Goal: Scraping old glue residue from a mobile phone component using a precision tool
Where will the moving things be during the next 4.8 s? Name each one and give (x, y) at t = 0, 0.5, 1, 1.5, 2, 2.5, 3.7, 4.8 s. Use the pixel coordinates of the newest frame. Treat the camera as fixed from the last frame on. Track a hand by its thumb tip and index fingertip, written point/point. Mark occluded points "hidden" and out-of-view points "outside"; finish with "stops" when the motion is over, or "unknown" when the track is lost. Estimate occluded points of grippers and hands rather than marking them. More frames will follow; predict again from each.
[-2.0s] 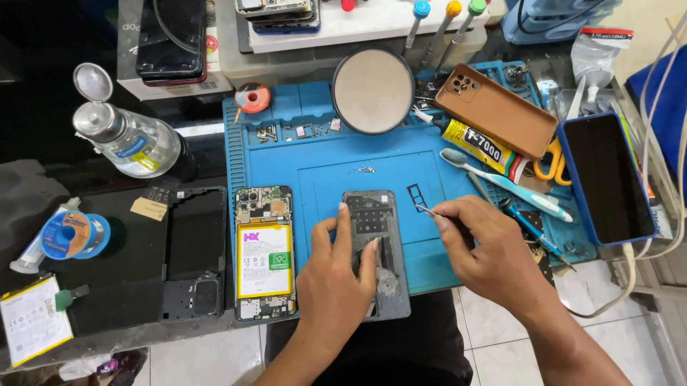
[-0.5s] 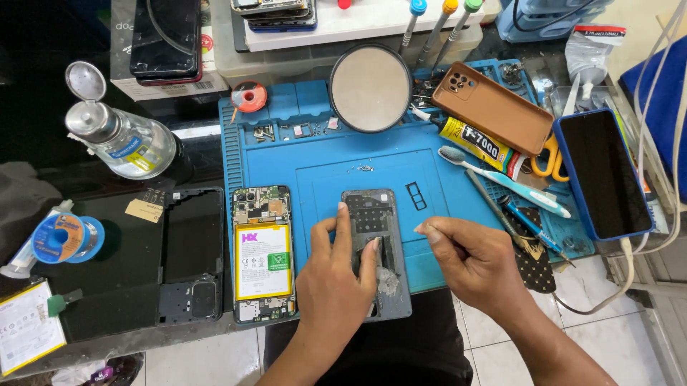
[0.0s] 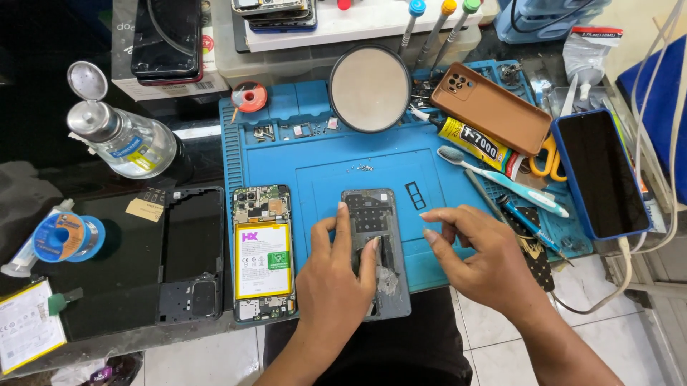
grey phone back cover: (377, 254) (376, 254) (375, 255) (375, 264) stops
metal tweezers: (451, 227) (446, 227) (445, 224) (429, 232) (420, 240) (414, 236) (410, 236) (413, 223)
right hand: (430, 234)/(424, 221) (439, 234)/(422, 222) (437, 237)/(426, 198) (424, 231)/(415, 220) (413, 241)/(414, 242) (404, 233)/(405, 245) (400, 236)/(408, 250) (398, 222)/(408, 231)

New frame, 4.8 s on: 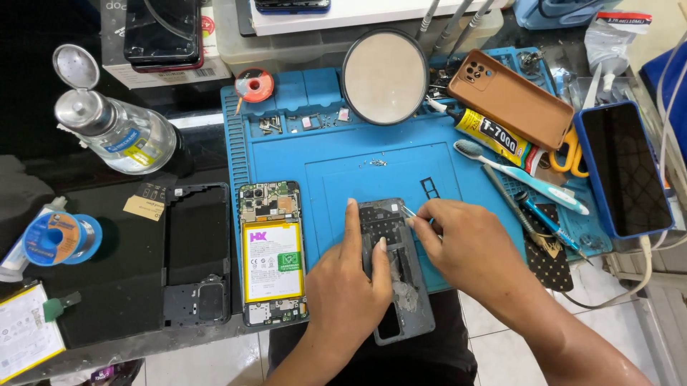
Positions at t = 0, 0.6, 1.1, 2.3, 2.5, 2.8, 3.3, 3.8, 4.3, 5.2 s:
metal tweezers: (428, 223) (427, 217) (427, 216) (430, 213) (430, 211) (435, 215) (435, 207) (436, 200) (437, 201) (479, 232)
left hand: (381, 247)/(351, 201) (381, 247)/(352, 202) (381, 246)/(350, 201) (381, 246)/(351, 202) (381, 246)/(350, 201) (382, 246)/(350, 202) (382, 245)/(351, 202) (382, 245)/(350, 202) (383, 245)/(351, 201) (397, 257)/(386, 201)
right hand: (413, 223)/(423, 231) (409, 214)/(421, 226) (409, 214)/(421, 226) (408, 212)/(418, 216) (408, 211)/(419, 216) (426, 218)/(427, 215) (421, 207)/(424, 206) (422, 209)/(421, 198) (428, 207)/(421, 200) (484, 242)/(472, 226)

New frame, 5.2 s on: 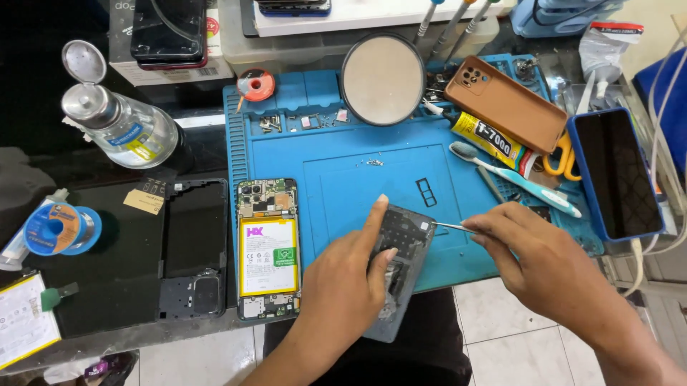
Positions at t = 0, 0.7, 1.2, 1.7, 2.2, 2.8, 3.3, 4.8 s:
metal tweezers: (472, 231) (495, 264) (499, 277) (497, 273) (495, 260) (494, 266) (494, 268) (496, 261)
left hand: (391, 254)/(382, 199) (452, 291)/(422, 205) (442, 291)/(434, 213) (441, 293)/(436, 211) (441, 292)/(435, 209) stops
right hand: (476, 240)/(465, 224) (490, 279)/(482, 257) (496, 290)/(491, 274) (496, 282)/(493, 269) (499, 269)/(491, 256) (492, 276)/(485, 264) (491, 276)/(486, 261) (502, 270)/(492, 257)

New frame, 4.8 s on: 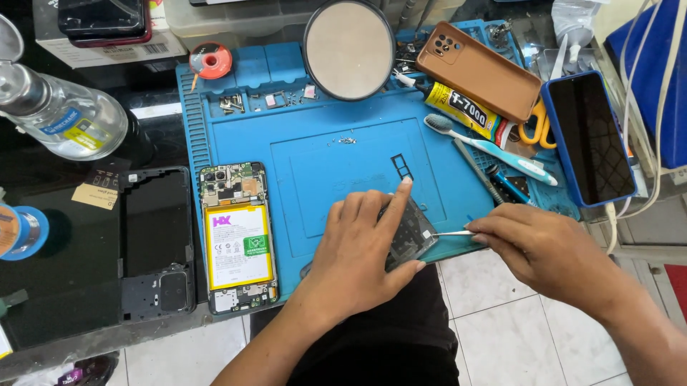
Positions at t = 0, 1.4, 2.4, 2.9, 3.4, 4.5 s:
right hand: (481, 241)/(471, 229) (465, 243)/(459, 233) (470, 245)/(465, 235) (475, 243)/(463, 233) (475, 249)/(465, 231) (481, 258)/(476, 242)

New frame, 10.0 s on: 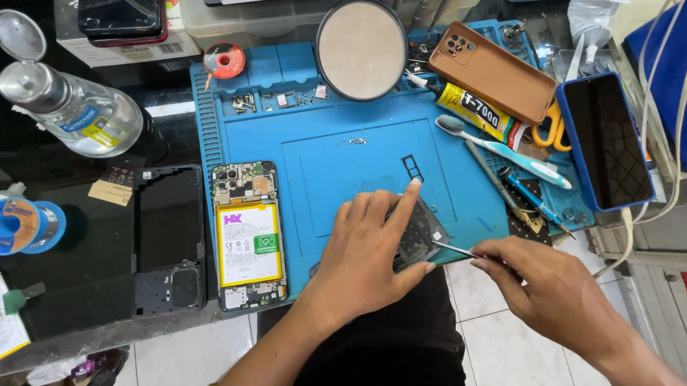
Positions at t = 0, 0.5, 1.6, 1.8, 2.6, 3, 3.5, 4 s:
metal tweezers: (477, 255) (480, 259) (475, 260) (472, 260) (473, 250) (473, 246) (469, 239) (471, 238)
right hand: (477, 268)/(475, 256) (475, 276)/(475, 257) (471, 275)/(469, 255) (473, 272)/(469, 255) (499, 255)/(470, 245) (475, 251)/(466, 246) (473, 245)/(460, 247) (466, 254)/(454, 248)

